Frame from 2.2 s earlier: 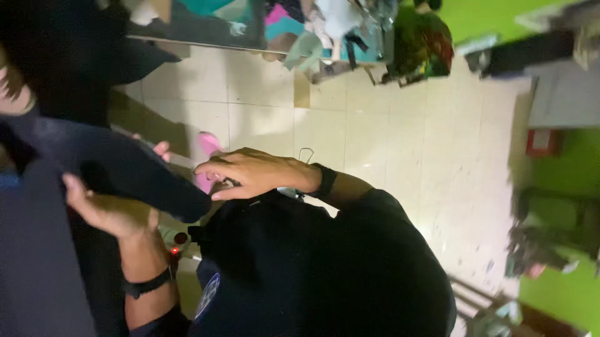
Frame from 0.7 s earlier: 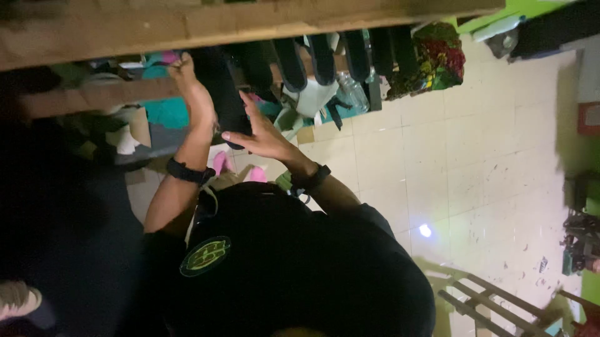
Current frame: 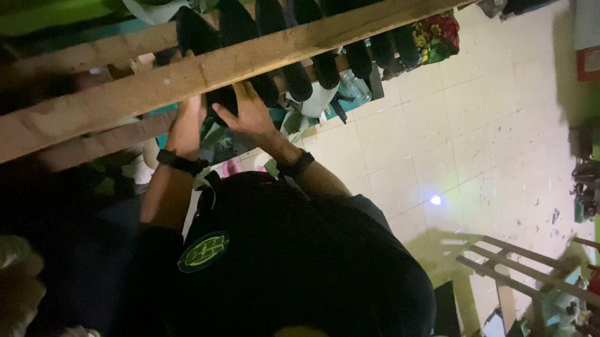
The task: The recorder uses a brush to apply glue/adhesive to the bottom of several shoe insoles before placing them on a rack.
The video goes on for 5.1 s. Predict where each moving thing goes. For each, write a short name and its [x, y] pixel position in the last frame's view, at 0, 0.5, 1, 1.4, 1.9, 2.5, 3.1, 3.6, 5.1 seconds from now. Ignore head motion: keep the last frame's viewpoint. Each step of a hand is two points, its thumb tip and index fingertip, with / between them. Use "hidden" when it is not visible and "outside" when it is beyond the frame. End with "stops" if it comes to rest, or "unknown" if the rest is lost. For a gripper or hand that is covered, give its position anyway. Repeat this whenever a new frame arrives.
black insole: [204, 51] [217, 90] [221, 89] [217, 79] stops
left hand: [186, 67]/[183, 55] [185, 71]/[176, 61] [205, 100]/[195, 86] [233, 151]/[224, 140] outside outside outside outside outside
right hand: [216, 107]/[229, 75] [226, 119]/[232, 82] [235, 129]/[241, 93] [258, 143]/[258, 112] [259, 255]/[235, 245] outside outside outside outside

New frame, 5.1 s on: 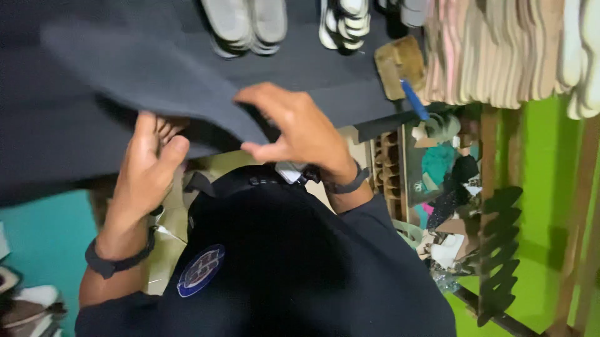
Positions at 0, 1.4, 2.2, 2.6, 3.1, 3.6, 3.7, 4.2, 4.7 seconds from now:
black insole: [159, 80] [324, 127] [344, 119] [349, 119] [339, 122] [345, 120] [347, 118] [343, 114] [341, 116]
blue-handled glue brush: [411, 95] [440, 99] [450, 102] [440, 139] [432, 131] [450, 118] [465, 101] [429, 147] [440, 121]
left hand: [184, 137]/[173, 88] [356, 127]/[369, 123] [374, 112]/[402, 114] [385, 113]/[400, 117] [369, 111]/[393, 118] [385, 114]/[404, 116] [392, 117]/[404, 117] [386, 105]/[404, 114] [381, 107]/[397, 111]
right hand: [247, 149]/[238, 96] [447, 104]/[450, 98] [459, 110]/[464, 103] [450, 142]/[447, 132] [429, 148]/[443, 141] [460, 126]/[462, 116] [474, 109]/[479, 99] [433, 153]/[433, 146] [437, 134]/[452, 130]

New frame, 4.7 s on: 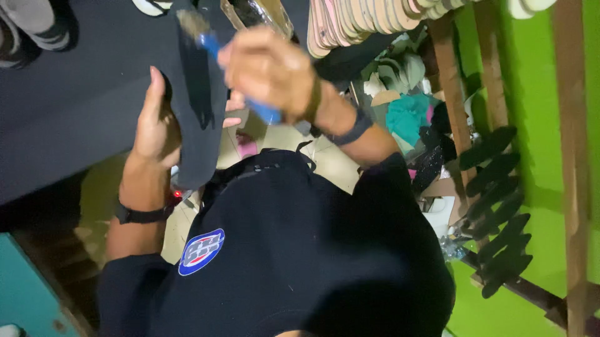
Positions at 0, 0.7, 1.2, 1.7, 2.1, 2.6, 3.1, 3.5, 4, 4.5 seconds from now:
black insole: [200, 90] [211, 95] [207, 92] [209, 96] [203, 96] [202, 95] [198, 90] [196, 89] [207, 92] [205, 79]
blue-handled glue brush: [230, 66] [243, 54] [263, 45] [253, 67] [238, 101] [226, 73] [239, 88] [211, 130] [252, 70] [243, 130]
left hand: [149, 69]/[216, 67] [174, 76]/[234, 73] [160, 76]/[224, 65] [162, 75]/[229, 71] [155, 75]/[214, 75] [169, 76]/[216, 67] [158, 84]/[216, 71] [145, 79]/[218, 66] [165, 87]/[222, 81] [171, 84]/[212, 93]
right hand: [231, 88]/[233, 77] [246, 72]/[246, 51] [272, 48]/[267, 30] [264, 72]/[259, 57] [235, 123]/[238, 104] [221, 115]/[225, 84] [242, 90]/[234, 77] [212, 147]/[213, 144] [259, 79]/[253, 62] [243, 140]/[239, 125]

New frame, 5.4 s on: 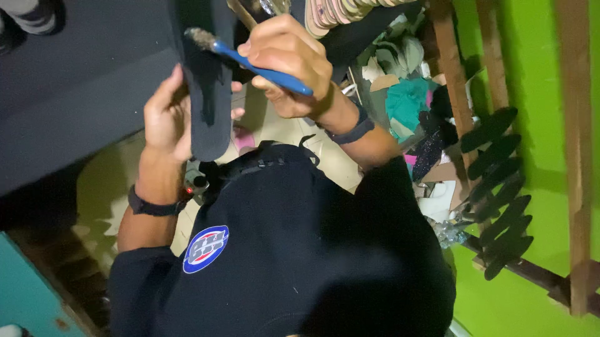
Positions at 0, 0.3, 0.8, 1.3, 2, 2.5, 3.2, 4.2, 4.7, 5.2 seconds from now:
black insole: [206, 58] [182, 45] [187, 52] [195, 44] [211, 47] [212, 38] [215, 39] [200, 34] [212, 34] [214, 32]
blue-handled glue brush: [248, 63] [224, 142] [242, 66] [256, 25] outside [269, 67] [260, 86] [241, 119] [257, 77] [277, 48]
left hand: [176, 69]/[218, 63] [147, 54]/[184, 48] [152, 59]/[188, 45] [166, 55]/[198, 40] [184, 62]/[215, 60] [185, 56]/[213, 51] [189, 61]/[217, 56] [167, 40]/[194, 26] [186, 47]/[208, 19] [185, 53]/[210, 23]
right hand: [250, 84]/[252, 58] [227, 162]/[226, 149] [244, 83]/[244, 62] [263, 46]/[261, 23] [287, 4]/outside [264, 79]/[265, 61] [255, 98]/[258, 80] [240, 127]/[240, 112] [253, 89]/[255, 73] [278, 55]/[278, 39]

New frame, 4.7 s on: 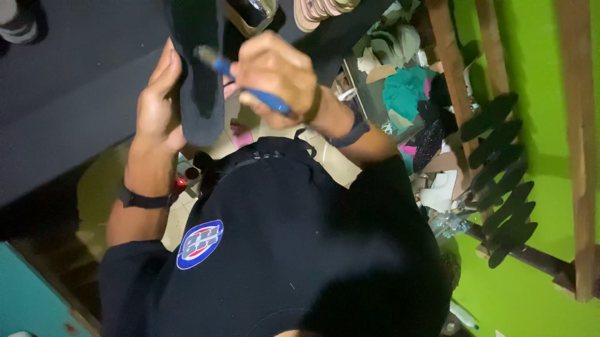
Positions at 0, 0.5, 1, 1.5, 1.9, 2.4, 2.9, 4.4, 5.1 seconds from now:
black insole: [198, 37] [199, 36] [189, 41] [174, 52] [147, 60] [58, 54] outside outside outside
blue-handled glue brush: [244, 81] [262, 51] [248, 97] [242, 125] [212, 150] [73, 160] outside outside outside
left hand: [172, 52]/[193, 22] [170, 59]/[195, 26] [157, 57]/[174, 20] [142, 56]/[162, 27] [112, 68]/[127, 29] outside/[49, 31] outside outside outside
right hand: [240, 94]/[242, 77] [264, 58]/[263, 41] [252, 105]/[246, 93] [247, 140]/[241, 126] [214, 160]/[207, 146] [80, 182]/[72, 171] outside outside outside

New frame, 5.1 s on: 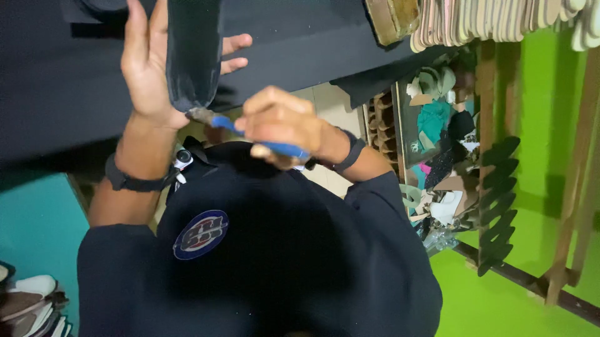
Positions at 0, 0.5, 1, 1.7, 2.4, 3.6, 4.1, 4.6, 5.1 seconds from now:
black insole: [195, 21] [200, 24] [222, 26] [235, 32] [265, 28] [371, 5] [388, 25] [411, 30] [411, 40]
blue-handled glue brush: [247, 134] [251, 133] [259, 142] [286, 109] [324, 85] [456, 43] [485, 51] [501, 28] [491, 42]
left hand: [126, 19]/outside [140, 23]/outside [161, 32]/outside [189, 28]/[226, 3] [232, 38]/[257, 19] [352, 29]/[355, 5] [373, 47]/[373, 26] [396, 52]/[395, 33] [398, 57]/[398, 43]
right hand: [250, 149]/[250, 132] [251, 145]/[253, 134] [255, 161]/[260, 142] [290, 120]/[288, 108] [321, 94]/[324, 82] [447, 47]/[459, 36] [476, 52]/[491, 40] [501, 27]/[512, 18] [491, 48]/[490, 37]

